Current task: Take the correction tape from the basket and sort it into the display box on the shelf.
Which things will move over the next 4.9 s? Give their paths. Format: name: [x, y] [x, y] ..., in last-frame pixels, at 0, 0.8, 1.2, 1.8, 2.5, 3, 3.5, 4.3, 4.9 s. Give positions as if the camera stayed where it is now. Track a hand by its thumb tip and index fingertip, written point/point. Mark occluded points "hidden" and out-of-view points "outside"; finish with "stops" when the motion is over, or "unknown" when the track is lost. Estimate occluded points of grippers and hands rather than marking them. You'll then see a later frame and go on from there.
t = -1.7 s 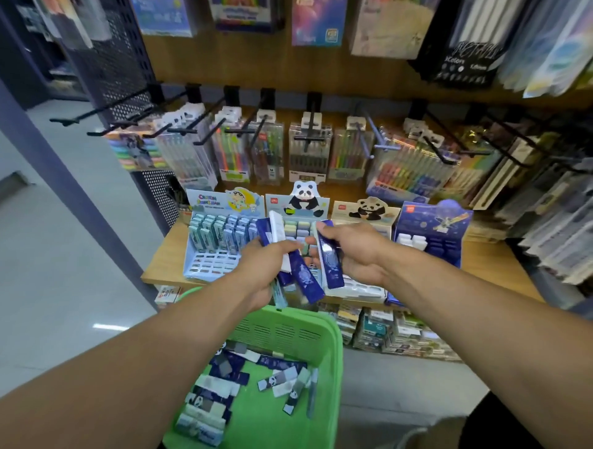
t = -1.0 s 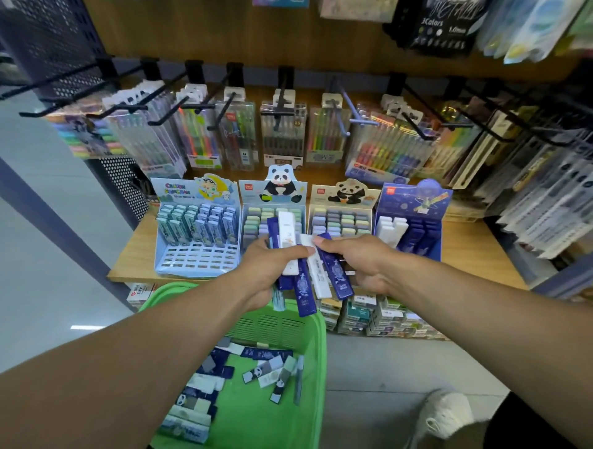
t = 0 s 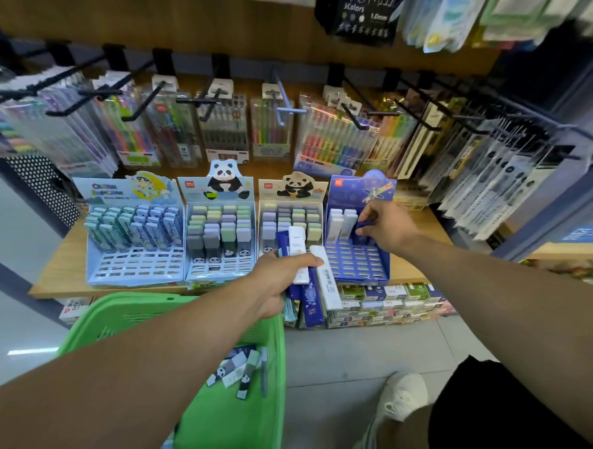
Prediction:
white slim pack: [326, 278] [309, 283] [304, 283] [306, 268] [336, 248] [351, 234] [348, 230] stops
dark blue slim pack: [310, 298] [292, 302] [288, 301] [291, 288] [287, 288] [292, 289] [290, 288] [292, 288] [288, 283]
white slim pack: [298, 252] [281, 255] [276, 256] [276, 243] [270, 246] [275, 247] [273, 247] [274, 246] [269, 241]
dark blue slim pack: [283, 246] [266, 248] [261, 249] [260, 238] [254, 241] [259, 243] [256, 242] [257, 241] [252, 236]
light blue cartoon slim pack: [289, 310] [267, 315] [265, 313] [270, 301] [265, 300] [268, 301] [267, 301] [267, 299] [265, 296]
left hand: [324, 265]/[311, 255] [307, 269]/[300, 262] [303, 268]/[292, 260] [302, 255]/[293, 248] [298, 259]/[289, 253] [303, 258]/[292, 252] [301, 259]/[292, 252] [301, 257]/[290, 251] [295, 251]/[287, 247]
right hand: [363, 231]/[365, 225] [371, 229]/[373, 224] [375, 223]/[370, 222] [381, 227]/[375, 228] [334, 224]/[340, 227] [345, 226]/[356, 226] [354, 221]/[356, 220] [356, 215]/[353, 213] [356, 218]/[350, 212]

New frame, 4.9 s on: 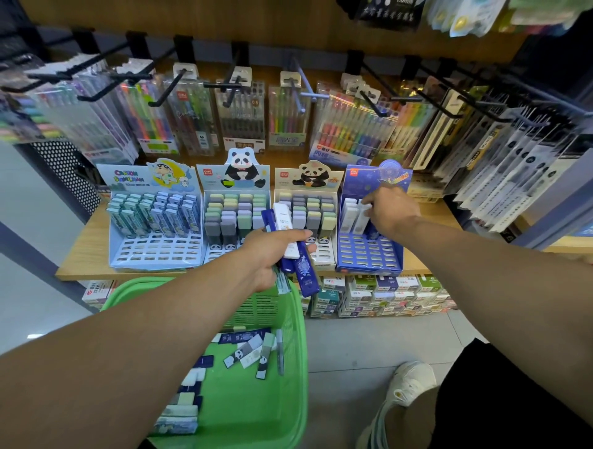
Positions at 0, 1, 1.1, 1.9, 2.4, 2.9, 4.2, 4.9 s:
dark blue slim pack: [305, 269] [374, 225] [391, 227] [394, 227] [393, 227] [390, 227] [393, 221] [393, 221]
olive panda slim pack: hidden [305, 268] [307, 269] [314, 271] [313, 270] [313, 264] [317, 229] [313, 232]
white slim pack: [286, 228] [289, 232] [293, 233] [299, 235] [296, 232] [294, 228] [248, 227] [261, 229]
dark blue slim pack: [270, 222] [276, 226] [278, 227] [286, 228] [284, 226] [280, 220] [236, 220] [248, 216]
light blue cartoon slim pack: [282, 281] [281, 284] [284, 284] [294, 287] [293, 285] [291, 278] [250, 276] [250, 276]
left hand: [312, 238]/[304, 234] [319, 236]/[304, 234] [321, 240]/[308, 238] [322, 247]/[321, 249] [319, 245]/[319, 245] [318, 235]/[318, 238] [273, 217]/[268, 228] [263, 215]/[272, 228]
right hand: [371, 208]/[365, 201] [373, 229]/[352, 207] [389, 227]/[374, 202] [400, 223]/[402, 216] [405, 217]/[401, 215] [406, 213]/[402, 213] [321, 222]/[319, 218] [328, 222]/[318, 222]

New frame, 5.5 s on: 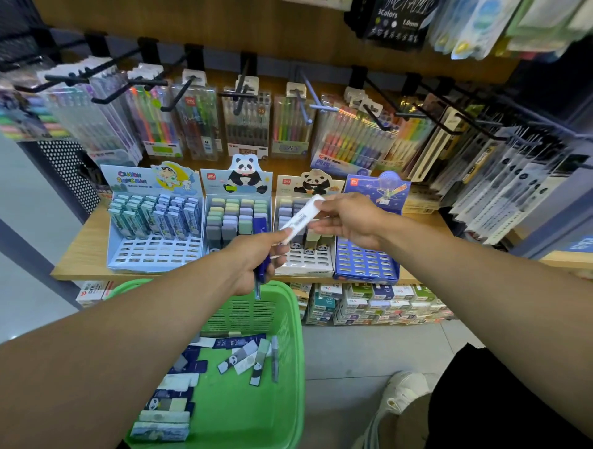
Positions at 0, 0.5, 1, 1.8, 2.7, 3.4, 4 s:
white slim pack: [299, 221] [368, 236] [351, 235] [348, 232] hidden [350, 232] [350, 232]
dark blue slim pack: hidden [288, 258] [293, 260] [297, 251] [303, 248] [391, 253] [381, 240]
dark blue slim pack: [260, 231] [273, 231] [286, 231] [280, 233] [282, 229] [293, 242] [295, 245]
light blue cartoon slim pack: [258, 287] [276, 290] [277, 282] [273, 277] [275, 274] [287, 279] [288, 279]
left hand: [292, 231]/[288, 243] [294, 231]/[304, 250] [317, 229]/[310, 250] [301, 242]/[300, 244] [306, 240]/[301, 239] [301, 248]/[308, 246] [300, 250]/[309, 247]
right hand: [318, 206]/[311, 206] [374, 223]/[380, 226] [360, 225]/[361, 227] [350, 221]/[354, 226] [306, 213]/[312, 230] [385, 256]/[380, 250] [391, 236]/[382, 233]

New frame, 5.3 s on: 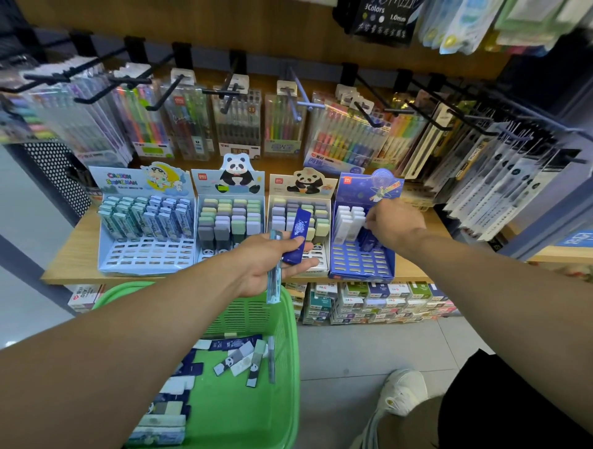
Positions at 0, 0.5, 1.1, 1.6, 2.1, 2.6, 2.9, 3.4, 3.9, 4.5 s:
dark blue slim pack: [297, 236] [335, 214] [389, 236] [386, 239] [387, 238] [384, 242] hidden hidden hidden hidden
light blue cartoon slim pack: [274, 271] [281, 277] [289, 267] [285, 263] [285, 263] [284, 255] [258, 245] [203, 201] [185, 199] [187, 204]
left hand: [303, 244]/[302, 242] [295, 250]/[300, 250] [298, 250]/[303, 250] [300, 246]/[303, 250] [301, 247]/[303, 250] [284, 238]/[286, 235] [257, 236]/[255, 230] [183, 218]/[187, 220] [169, 215]/[176, 218] [162, 238]/[174, 241]
right hand: [372, 221]/[374, 225] [329, 210]/[330, 215] [402, 233]/[395, 231] [396, 239]/[395, 233] [402, 226]/[395, 224] [379, 218]/[374, 219] [260, 261]/[271, 246] [204, 195]/[208, 185] [195, 187]/[193, 176] [179, 193]/[180, 183]

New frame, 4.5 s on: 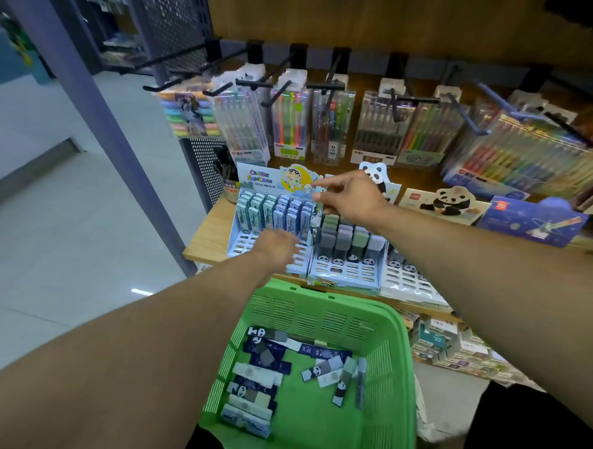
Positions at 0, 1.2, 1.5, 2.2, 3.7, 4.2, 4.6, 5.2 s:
light blue cartoon slim pack: [317, 209] [268, 218] stops
left hand: [290, 239]/[296, 243] [264, 275]/[255, 235] [249, 265]/[245, 224] [255, 269]/[250, 225] [256, 267]/[245, 231] [255, 266]/[249, 226] [253, 268]/[251, 226] [250, 266]/[249, 222]
right hand: [314, 198]/[313, 187] [268, 205]/[268, 203] [270, 205]/[268, 203] [273, 203]/[268, 200] [272, 203]/[266, 200] [269, 204]/[265, 200] [267, 204]/[262, 200] [274, 211]/[268, 207]

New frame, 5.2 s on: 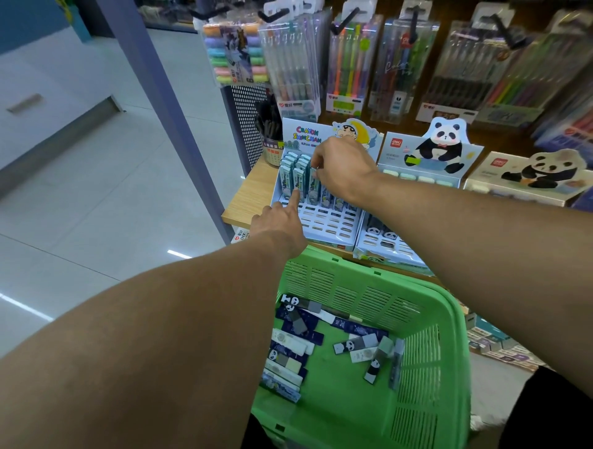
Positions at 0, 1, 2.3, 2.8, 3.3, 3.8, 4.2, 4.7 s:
bunch of slim packs: [283, 368] [283, 368] [272, 365] [271, 358] [284, 355] [341, 258] [583, 230] [541, 216]
white slim pack: hidden hidden hidden hidden hidden hidden [534, 222] [541, 210]
left hand: [292, 233]/[293, 184] [294, 229]/[292, 181] [256, 371]/[260, 353] [254, 367]/[257, 354] [267, 354]/[259, 350] [362, 244]/[390, 262] [586, 203]/[558, 227] [563, 216]/[550, 225]
right hand: [322, 173]/[315, 169] [322, 145]/[319, 149] [279, 385]/[288, 326] [277, 377]/[287, 339] [288, 369]/[297, 341] [342, 280]/[343, 243] [561, 179]/[545, 203] [565, 180]/[555, 187]

